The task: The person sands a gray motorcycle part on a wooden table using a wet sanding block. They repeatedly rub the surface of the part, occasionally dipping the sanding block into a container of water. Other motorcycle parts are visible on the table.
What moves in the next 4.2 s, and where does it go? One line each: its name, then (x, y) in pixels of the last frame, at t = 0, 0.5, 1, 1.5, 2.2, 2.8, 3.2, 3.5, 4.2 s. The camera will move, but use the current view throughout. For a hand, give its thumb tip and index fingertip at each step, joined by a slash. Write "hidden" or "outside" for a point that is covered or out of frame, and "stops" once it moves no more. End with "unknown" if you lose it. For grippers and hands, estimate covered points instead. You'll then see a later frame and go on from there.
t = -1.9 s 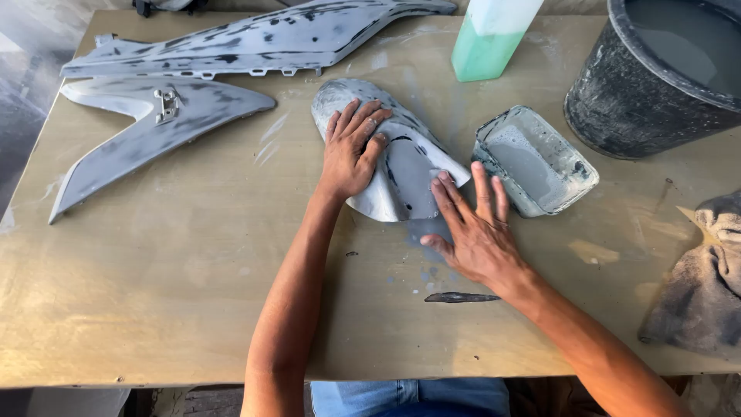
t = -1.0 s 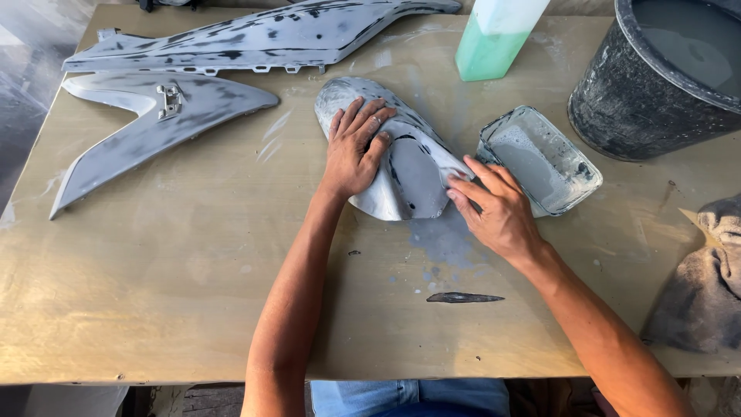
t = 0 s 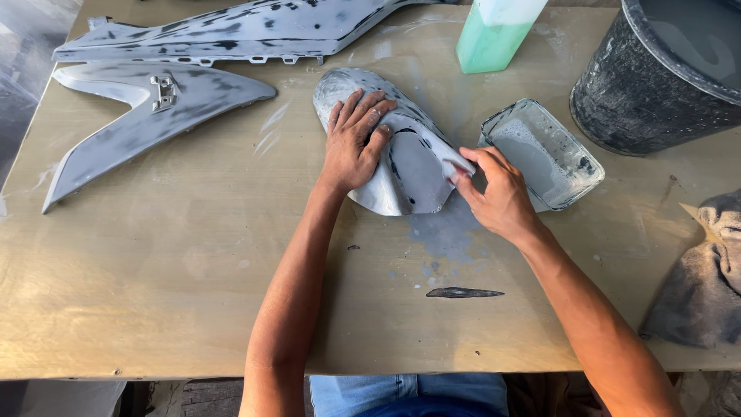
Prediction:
gray curved motorcycle fender: (389, 137) (390, 136) (387, 136) (386, 137) (386, 141) (388, 121) (388, 115) (385, 121) (383, 125)
small gray sandpaper piece: (450, 170) (448, 169) (446, 172) (445, 171) (437, 194) (427, 177) (423, 166) (436, 158) (426, 152)
left hand: (385, 129)/(397, 103) (385, 129)/(398, 104) (405, 134)/(397, 107) (401, 134)/(397, 106) (398, 140)/(401, 111) (402, 135)/(344, 89) (390, 145)/(345, 91) (384, 152)/(345, 100) (374, 181)/(337, 191)
right hand: (458, 174)/(460, 151) (453, 176)/(461, 153) (453, 180)/(460, 155) (453, 176)/(458, 157) (443, 204)/(453, 176) (434, 185)/(442, 186) (430, 173)/(437, 169) (448, 158)/(443, 141) (435, 157)/(430, 153)

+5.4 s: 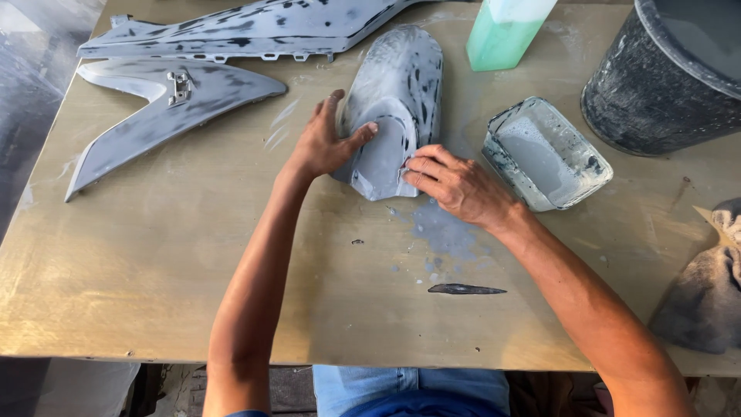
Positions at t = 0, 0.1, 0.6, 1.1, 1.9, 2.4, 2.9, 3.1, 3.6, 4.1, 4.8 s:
gray curved motorcycle fender: (391, 112) (388, 111) (396, 104) (407, 103) (410, 98) (410, 100) (406, 98) (402, 99) (392, 106) stops
small gray sandpaper piece: (406, 169) (402, 171) (409, 180) (431, 156) (421, 189) (436, 156) (419, 192) (428, 151) (427, 155) (422, 167) (420, 153)
left hand: (374, 128)/(340, 93) (381, 127)/(345, 91) (391, 135)/(353, 78) (400, 146)/(374, 74) (396, 155)/(382, 75) (395, 155)/(381, 76) (392, 157)/(377, 78) (389, 154)/(370, 78) (388, 147)/(350, 88) (388, 144)/(348, 89) (384, 144)/(343, 90)
right hand: (423, 172)/(409, 179) (419, 175)/(402, 180) (427, 223)/(409, 191) (464, 179)/(425, 169) (458, 200)/(418, 194) (473, 178)/(429, 171) (465, 206)/(416, 203) (458, 175)/(425, 163) (420, 219)/(421, 169) (398, 232)/(418, 173) (407, 206)/(415, 161)

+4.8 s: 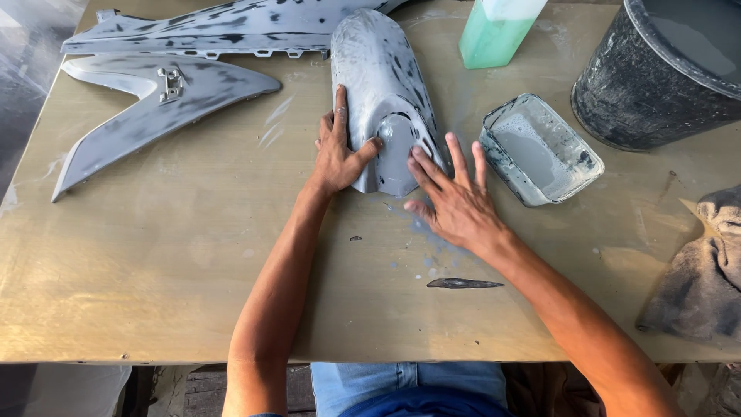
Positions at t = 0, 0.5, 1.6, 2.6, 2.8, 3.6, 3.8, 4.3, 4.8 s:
gray curved motorcycle fender: (384, 103) (386, 103) (386, 104) (383, 105) (384, 107) (386, 110) (386, 114) (386, 115) (393, 118)
small gray sandpaper piece: (418, 152) (411, 178) (403, 196) (409, 191) (393, 203) (417, 159) (408, 171) (417, 180) (409, 193)
left hand: (382, 142)/(340, 88) (379, 144)/(342, 89) (381, 147)/(345, 91) (379, 147)/(341, 91) (379, 149)/(343, 94) (378, 147)/(346, 92) (384, 135)/(351, 94) (381, 132)/(350, 94) (413, 105)/(395, 72)
right hand: (405, 205)/(413, 160) (421, 212)/(400, 182) (408, 201)/(406, 139) (409, 194)/(403, 122) (399, 204)/(402, 124) (424, 157)/(427, 155) (407, 170)/(420, 165) (416, 178)/(419, 174) (404, 195)/(446, 135)

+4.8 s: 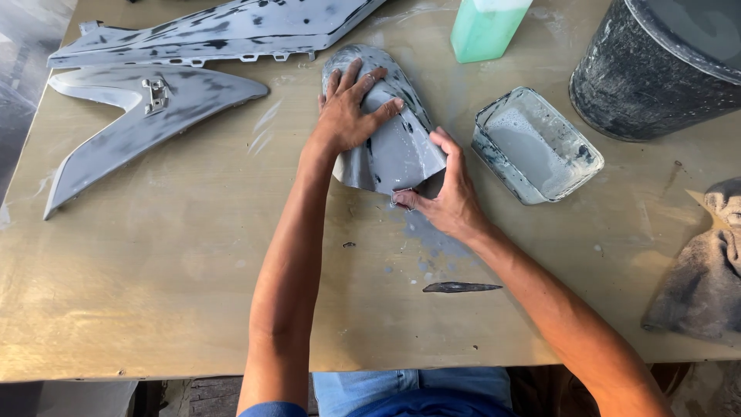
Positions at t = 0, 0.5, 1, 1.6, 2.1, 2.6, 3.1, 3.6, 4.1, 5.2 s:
small gray sandpaper piece: (401, 197) (409, 169) (404, 194) (406, 179) (409, 184) (406, 190) (411, 180) (404, 196) (410, 183) (409, 183)
left hand: (402, 108)/(383, 74) (398, 101)/(381, 74) (396, 100)/(380, 73) (394, 106)/(378, 77) (388, 105)/(374, 73) (385, 106)/(362, 74) (381, 105)/(360, 74) (379, 106)/(359, 76) stops
right hand: (395, 199)/(435, 136) (403, 169)/(432, 127) (397, 198)/(433, 130) (395, 184)/(429, 136) (399, 186)/(433, 134) (395, 195)/(430, 136) (403, 180)/(432, 136) (395, 199)/(431, 137) (400, 185)/(431, 140) (401, 185)/(429, 138)

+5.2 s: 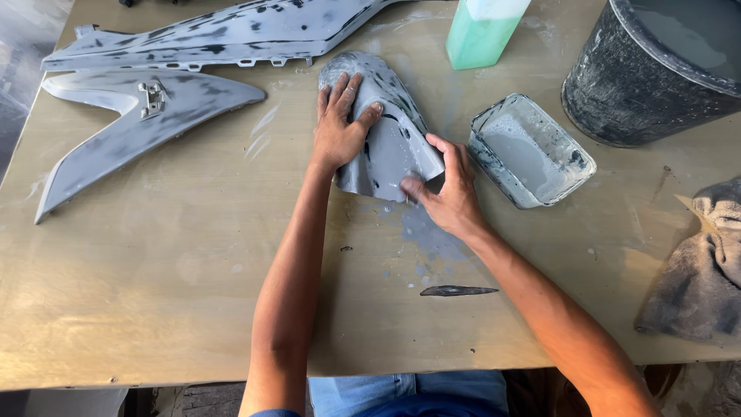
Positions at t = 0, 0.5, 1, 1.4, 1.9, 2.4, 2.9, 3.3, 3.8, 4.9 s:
small gray sandpaper piece: (410, 182) (411, 186) (401, 203) (408, 197) (412, 181) (410, 178) (420, 183) (420, 183) (421, 174) (416, 189)
right hand: (402, 183)/(430, 137) (402, 185)/(432, 139) (393, 202)/(433, 140) (400, 192)/(432, 139) (412, 165)/(432, 137) (402, 162)/(431, 147) (403, 229)/(414, 176) (403, 231)/(414, 178) (403, 218)/(415, 166) (397, 234)/(416, 181)

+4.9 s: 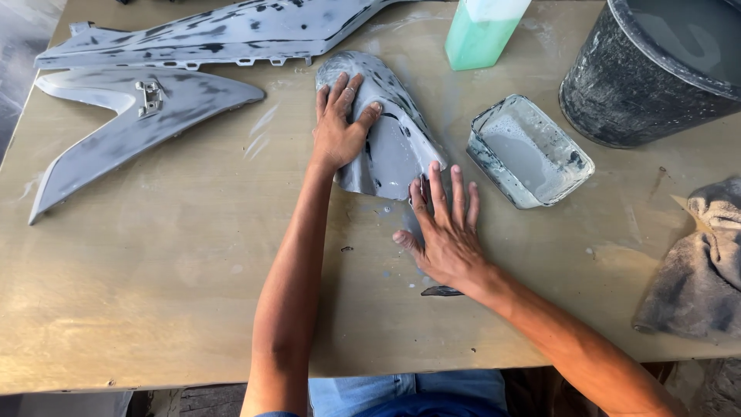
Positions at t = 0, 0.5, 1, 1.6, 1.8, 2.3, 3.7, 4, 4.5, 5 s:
small gray sandpaper piece: (416, 191) (415, 187) (419, 170) (419, 177) (420, 175) (419, 170) (421, 164) (415, 165) (406, 181) (408, 167)
right hand: (396, 235)/(415, 182) (395, 230)/(413, 179) (398, 209)/(414, 160) (396, 221)/(417, 169) (400, 214)/(417, 164) (398, 210)/(415, 161) (401, 205)/(416, 157) (393, 217)/(411, 166) (379, 248)/(401, 187) (391, 222)/(406, 172)

